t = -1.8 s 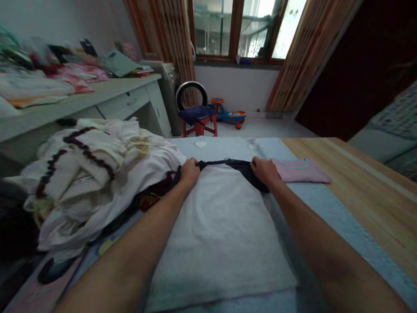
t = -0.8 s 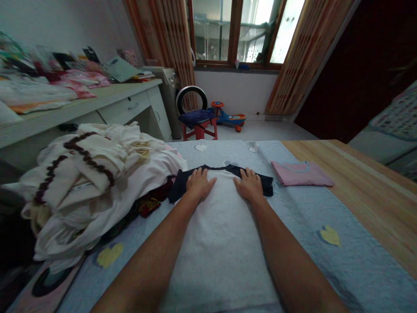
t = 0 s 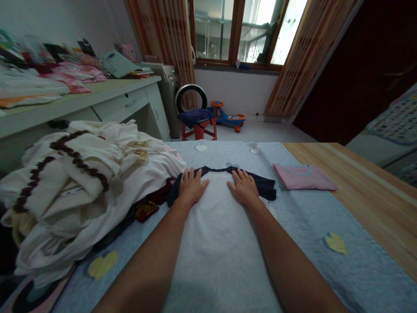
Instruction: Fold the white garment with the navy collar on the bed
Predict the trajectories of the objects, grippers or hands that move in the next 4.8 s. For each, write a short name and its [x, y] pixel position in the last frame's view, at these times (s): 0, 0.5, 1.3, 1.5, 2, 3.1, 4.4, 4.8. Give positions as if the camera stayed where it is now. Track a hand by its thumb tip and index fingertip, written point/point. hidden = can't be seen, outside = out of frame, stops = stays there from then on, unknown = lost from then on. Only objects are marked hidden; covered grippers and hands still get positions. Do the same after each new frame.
white T-shirt with navy collar and sleeves: [216, 229] [216, 229] [216, 229] [216, 229] [216, 229] [221, 229] [224, 226] [226, 227]
right hand: [229, 182]/[233, 171] [227, 183]/[225, 174] [227, 182]/[229, 172] [233, 179]/[236, 171] [257, 180]/[258, 176] [252, 173]/[249, 169] [259, 178]/[256, 173] [264, 173]/[260, 173]

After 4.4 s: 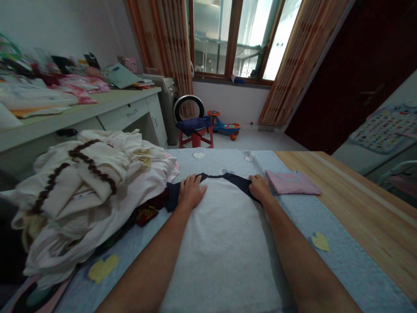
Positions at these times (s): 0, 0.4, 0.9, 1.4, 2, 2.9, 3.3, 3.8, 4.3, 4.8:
white T-shirt with navy collar and sleeves: [220, 230] [222, 231] [213, 230] [215, 229] [218, 227] [214, 229] [214, 229] [211, 231] stops
left hand: [205, 186]/[200, 177] [204, 185]/[200, 176] [204, 185]/[201, 177] [203, 185]/[199, 177] [203, 185]/[199, 178] [200, 184]/[196, 178] [188, 182]/[190, 179] [190, 185]/[191, 179] [182, 186]/[180, 184] [182, 182]/[185, 182]
right hand: [253, 184]/[250, 179] [257, 179]/[254, 179] [233, 198]/[241, 186] [249, 188]/[249, 188] [260, 180]/[255, 180] [232, 190]/[234, 182] [236, 188]/[245, 180] [228, 197]/[234, 186] stops

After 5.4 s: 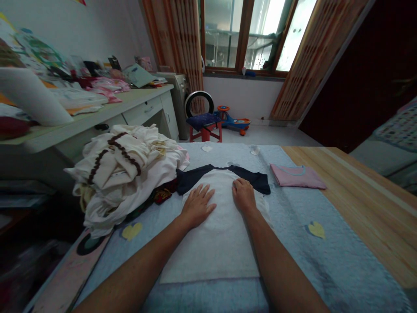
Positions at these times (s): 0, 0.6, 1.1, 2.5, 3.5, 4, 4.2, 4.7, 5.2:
left hand: [214, 205]/[215, 191] [213, 203]/[214, 191] [213, 213]/[212, 197] [220, 232]/[219, 213] [217, 206]/[217, 193] [209, 199]/[206, 188] [216, 201]/[220, 193] [218, 198]/[215, 185] [204, 197]/[207, 188]
right hand: [234, 187]/[233, 183] [220, 203]/[221, 190] [241, 202]/[246, 191] [229, 218]/[228, 203] [238, 212]/[235, 203] [243, 207]/[248, 195] [244, 206]/[250, 194] [244, 207]/[251, 195] [245, 207]/[244, 197]

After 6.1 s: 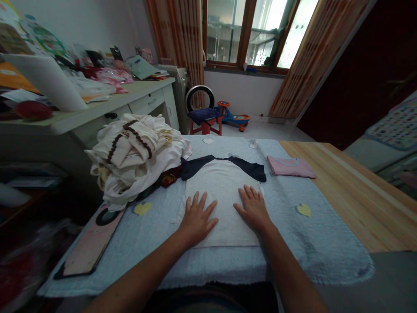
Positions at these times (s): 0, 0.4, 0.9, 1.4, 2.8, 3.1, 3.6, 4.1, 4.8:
left hand: [214, 219]/[216, 202] [211, 215]/[216, 205] [215, 224]/[219, 210] [222, 227]/[230, 215] [225, 257]/[225, 238] [225, 242]/[224, 238] [219, 240]/[223, 237] [220, 242]/[224, 236] [220, 247]/[225, 238]
right hand: [236, 204]/[239, 190] [240, 204]/[235, 195] [234, 217]/[233, 202] [247, 215]/[248, 202] [239, 222]/[233, 212] [234, 230]/[233, 213] [239, 227]/[233, 212] [239, 223]/[233, 211] [240, 214]/[238, 201]

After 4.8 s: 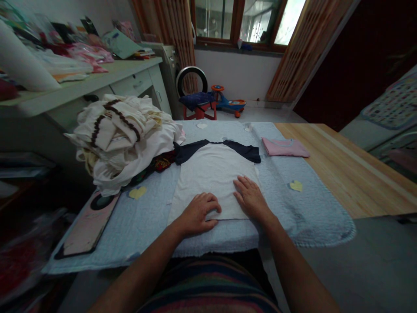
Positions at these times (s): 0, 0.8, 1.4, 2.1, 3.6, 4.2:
left hand: [216, 222]/[221, 214] [218, 217]/[224, 199] [218, 192]/[217, 176] [214, 187]/[211, 173] [202, 153]/[195, 152] [209, 154]/[210, 150]
right hand: [235, 193]/[233, 182] [237, 189]/[238, 177] [239, 202]/[240, 185] [230, 188]/[232, 175] [231, 167]/[232, 159] [231, 168]/[228, 161]

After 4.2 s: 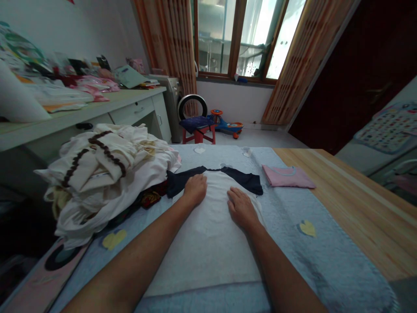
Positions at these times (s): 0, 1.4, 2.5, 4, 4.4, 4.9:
left hand: [206, 184]/[207, 178] [207, 181]/[202, 171] [212, 181]/[209, 171] [212, 184]/[211, 175] [212, 184]/[211, 175] unknown
right hand: [230, 202]/[227, 192] [218, 180]/[220, 172] [219, 179]/[219, 173] [233, 176]/[232, 172] [245, 174]/[243, 170] [249, 176]/[246, 174]

